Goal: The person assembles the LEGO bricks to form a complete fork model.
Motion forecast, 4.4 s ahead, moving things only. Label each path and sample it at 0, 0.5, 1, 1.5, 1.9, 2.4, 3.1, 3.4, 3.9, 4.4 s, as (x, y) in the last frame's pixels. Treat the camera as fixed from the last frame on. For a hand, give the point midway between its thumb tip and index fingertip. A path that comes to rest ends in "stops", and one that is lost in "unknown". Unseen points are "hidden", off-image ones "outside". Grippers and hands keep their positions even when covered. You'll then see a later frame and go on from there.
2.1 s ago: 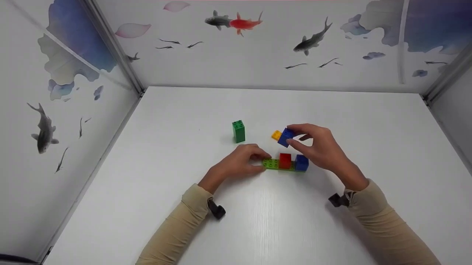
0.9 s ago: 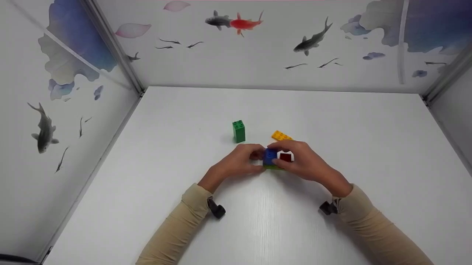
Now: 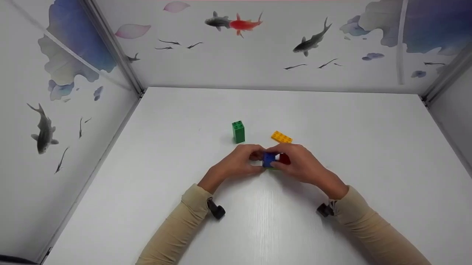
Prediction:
right hand: (271, 160) (271, 159) (270, 160) (271, 160) (271, 160) (271, 160) (272, 162) (271, 161) (277, 160) (288, 164)

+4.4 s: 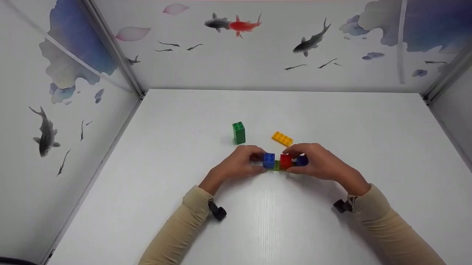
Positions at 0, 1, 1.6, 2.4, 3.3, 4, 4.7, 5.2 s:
blue square LEGO brick: (269, 160) (270, 160) (283, 147) (284, 148) (278, 150) (271, 153) (268, 156) (267, 157)
long lime LEGO plate with red and blue bricks: (285, 163) (286, 164) (300, 152) (301, 153) (295, 154) (288, 158) (285, 161) (284, 162)
flat yellow LEGO plate: (282, 139) (282, 139) (282, 139) (284, 139) (282, 164) (283, 168) stops
left hand: (271, 165) (271, 164) (274, 149) (282, 140) (278, 159) (278, 164) (274, 161) (272, 163)
right hand: (288, 164) (303, 167) (317, 155) (319, 156) (312, 159) (306, 162) (303, 165) (303, 166)

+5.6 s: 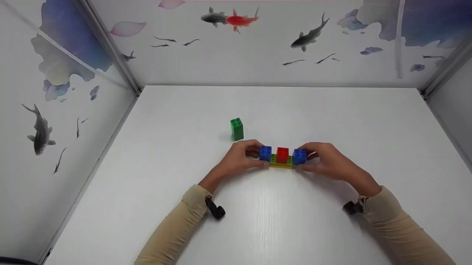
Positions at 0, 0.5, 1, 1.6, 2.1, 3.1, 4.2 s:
left hand: (270, 159) (270, 159) (269, 161) (270, 163) (270, 163) (271, 149) (240, 124)

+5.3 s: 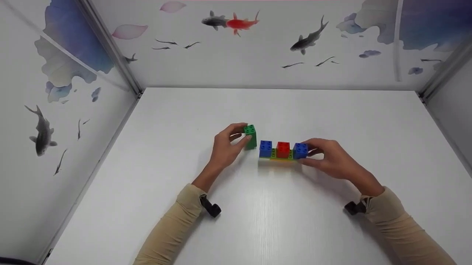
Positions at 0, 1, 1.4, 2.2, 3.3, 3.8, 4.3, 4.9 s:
blue square LEGO brick: (265, 148) (268, 136) (267, 135) (268, 136) (266, 140) stops
long lime LEGO plate with red and blue bricks: (282, 153) (287, 141) (286, 141) (287, 141) (285, 145) stops
flat yellow LEGO plate: (282, 160) (285, 149) (285, 149) (286, 149) (284, 152) stops
tall green LEGO brick: (251, 137) (269, 153) (281, 159) stops
left hand: (252, 132) (271, 145) (283, 152) (280, 146) (268, 144) stops
right hand: (302, 157) (306, 145) (306, 145) (306, 145) (305, 148) stops

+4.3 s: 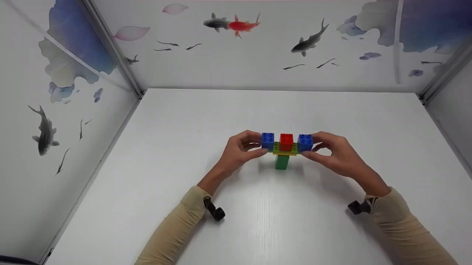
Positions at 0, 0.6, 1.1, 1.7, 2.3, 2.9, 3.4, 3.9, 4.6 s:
right hand: (306, 149) (306, 150) (307, 151) (306, 150) (304, 151) (305, 151) (306, 151) (307, 149) (309, 139)

